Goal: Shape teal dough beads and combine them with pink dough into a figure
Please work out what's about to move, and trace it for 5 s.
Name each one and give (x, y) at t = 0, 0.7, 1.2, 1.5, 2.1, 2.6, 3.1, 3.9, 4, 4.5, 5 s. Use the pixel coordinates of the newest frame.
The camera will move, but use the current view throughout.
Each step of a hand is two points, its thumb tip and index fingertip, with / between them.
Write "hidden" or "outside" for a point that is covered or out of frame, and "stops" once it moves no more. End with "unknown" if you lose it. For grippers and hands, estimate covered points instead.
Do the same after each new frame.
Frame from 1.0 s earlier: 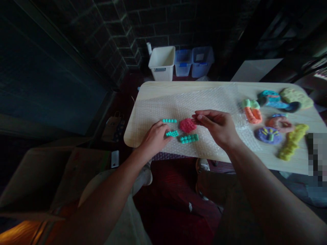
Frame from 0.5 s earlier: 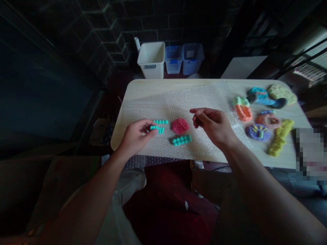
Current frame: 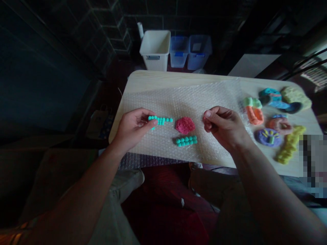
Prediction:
teal dough bead cluster: (157, 120) (153, 119) (153, 119) (153, 119) (161, 127) (162, 126) (165, 123) (165, 120) (166, 120) (165, 122) (167, 129)
left hand: (158, 123)/(155, 117) (155, 121)/(152, 116) (155, 121)/(152, 116) (156, 122)/(152, 116) (162, 128)/(161, 124) (161, 128)/(161, 123) (166, 124)/(164, 120) (166, 122)/(162, 118) (167, 122)/(164, 119) (166, 123)/(164, 120) (167, 129)/(168, 126)
right hand: (204, 114)/(209, 119) (199, 113)/(202, 119) (193, 118)/(194, 115) (193, 119)/(200, 121) (196, 113)/(195, 111) (198, 116)/(200, 116) (199, 125)/(205, 129) (190, 107)/(191, 108) (189, 107)/(190, 109) (181, 113)/(178, 111) (185, 112)/(181, 114)

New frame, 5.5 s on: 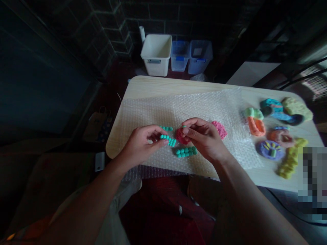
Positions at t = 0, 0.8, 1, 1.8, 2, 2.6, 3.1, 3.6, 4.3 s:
small teal dough ball: (184, 127) (185, 133) hidden hidden hidden hidden (178, 128) (180, 128) (181, 126)
left hand: (169, 141)/(168, 137) (169, 141)/(168, 136) (168, 141)/(168, 136) (168, 141)/(168, 136) (169, 140)/(167, 136) (169, 137)/(164, 130) (168, 137)/(165, 131) stops
right hand: (183, 129)/(183, 125) (179, 136)/(182, 131) (182, 131)/(186, 135) (179, 129)/(182, 134) (181, 128)/(178, 125) (180, 127)/(176, 126) (177, 132)/(176, 128) (178, 131)/(177, 128) (178, 126)/(177, 125)

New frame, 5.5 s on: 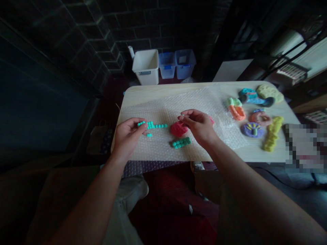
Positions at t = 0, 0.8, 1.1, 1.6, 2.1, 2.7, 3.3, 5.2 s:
teal dough bead cluster: (146, 125) (164, 130) (163, 129) (163, 129) (166, 128) (167, 129) (165, 136) (165, 138)
left hand: (150, 124)/(146, 121) (168, 132)/(165, 127) (168, 132)/(166, 127) (168, 130)/(166, 127) (169, 127)/(166, 124) (170, 131)/(167, 125) (166, 136)/(165, 133) (140, 116)/(141, 120)
right hand: (179, 117)/(184, 116) (168, 126)/(169, 125) (166, 127)/(165, 126) (166, 125)/(165, 127) (171, 120)/(168, 119) (166, 125)/(167, 129) (171, 123)/(172, 120) unknown

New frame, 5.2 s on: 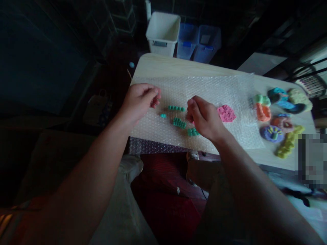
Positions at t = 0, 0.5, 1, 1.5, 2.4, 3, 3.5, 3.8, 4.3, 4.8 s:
teal dough bead cluster: (179, 123) (179, 123) (179, 123) (179, 123) (179, 123) (180, 125) (174, 112) (175, 109) (176, 108) (181, 108)
small teal dough ball: hidden hidden hidden hidden (186, 105) (193, 105) (199, 104) (202, 103) (203, 106) (208, 95)
small teal dough scrap: (163, 116) (163, 116) hidden hidden (186, 105) hidden hidden hidden hidden hidden
left hand: (160, 90)/(160, 95) (157, 105)/(159, 105) (156, 103)/(157, 102) (161, 101)/(161, 101) (182, 86)/(183, 106) (177, 123)/(179, 123) (177, 114)/(179, 110) (178, 111)/(178, 108) (178, 110)/(178, 107) (183, 110)/(183, 106)

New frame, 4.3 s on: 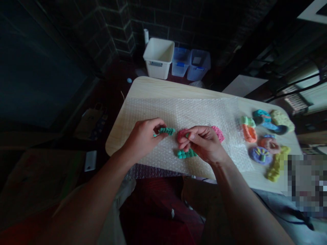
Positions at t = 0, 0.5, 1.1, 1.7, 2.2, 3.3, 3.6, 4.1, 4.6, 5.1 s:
teal dough bead cluster: (166, 131) (170, 132) (170, 132) (170, 132) (169, 131) (169, 129) (174, 128) (176, 129) (173, 132) (172, 132)
small teal dough ball: (188, 135) (193, 124) hidden hidden hidden hidden hidden hidden hidden hidden
left hand: (167, 134)/(167, 131) (171, 135)/(171, 131) (171, 135)/(170, 131) (170, 135)/(171, 131) (170, 135)/(170, 131) (172, 132)/(169, 127) (178, 131)/(175, 126) (181, 132)/(178, 127) (178, 135)/(176, 131) (176, 135)/(174, 131)
right hand: (188, 134)/(184, 135) (194, 124)/(191, 121) (190, 128)/(188, 125) (193, 128)/(195, 128) (192, 127)/(196, 130) (206, 132)/(199, 131) (212, 131)/(209, 133) (205, 127)/(201, 123) (208, 127)/(202, 122) (203, 130)/(203, 125)

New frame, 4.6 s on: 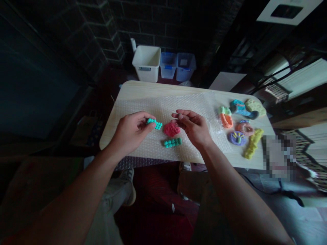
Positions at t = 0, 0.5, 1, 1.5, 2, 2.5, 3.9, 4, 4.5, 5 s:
teal dough bead cluster: (155, 123) (154, 123) (155, 124) (155, 124) (154, 124) (154, 124) (154, 121) (154, 122) (163, 126) (165, 125)
small teal dough ball: hidden hidden hidden (180, 117) (177, 119) (179, 120) hidden hidden (177, 118) (170, 123)
left hand: (157, 124)/(156, 122) (156, 124)/(155, 122) (157, 125)/(157, 123) (157, 125)/(156, 123) (157, 125)/(156, 123) (156, 124)/(156, 123) (156, 122)/(155, 120) (157, 122)/(156, 120) (166, 127)/(165, 124) (169, 127)/(169, 124)
right hand: (179, 114)/(178, 112) (176, 117)/(178, 114) (174, 118)/(179, 119) (180, 113)/(175, 118) (179, 118)/(174, 117) (177, 123)/(178, 120) (183, 114)/(184, 114) (183, 113)/(183, 115) (175, 122)/(177, 117) (170, 127)/(171, 122)

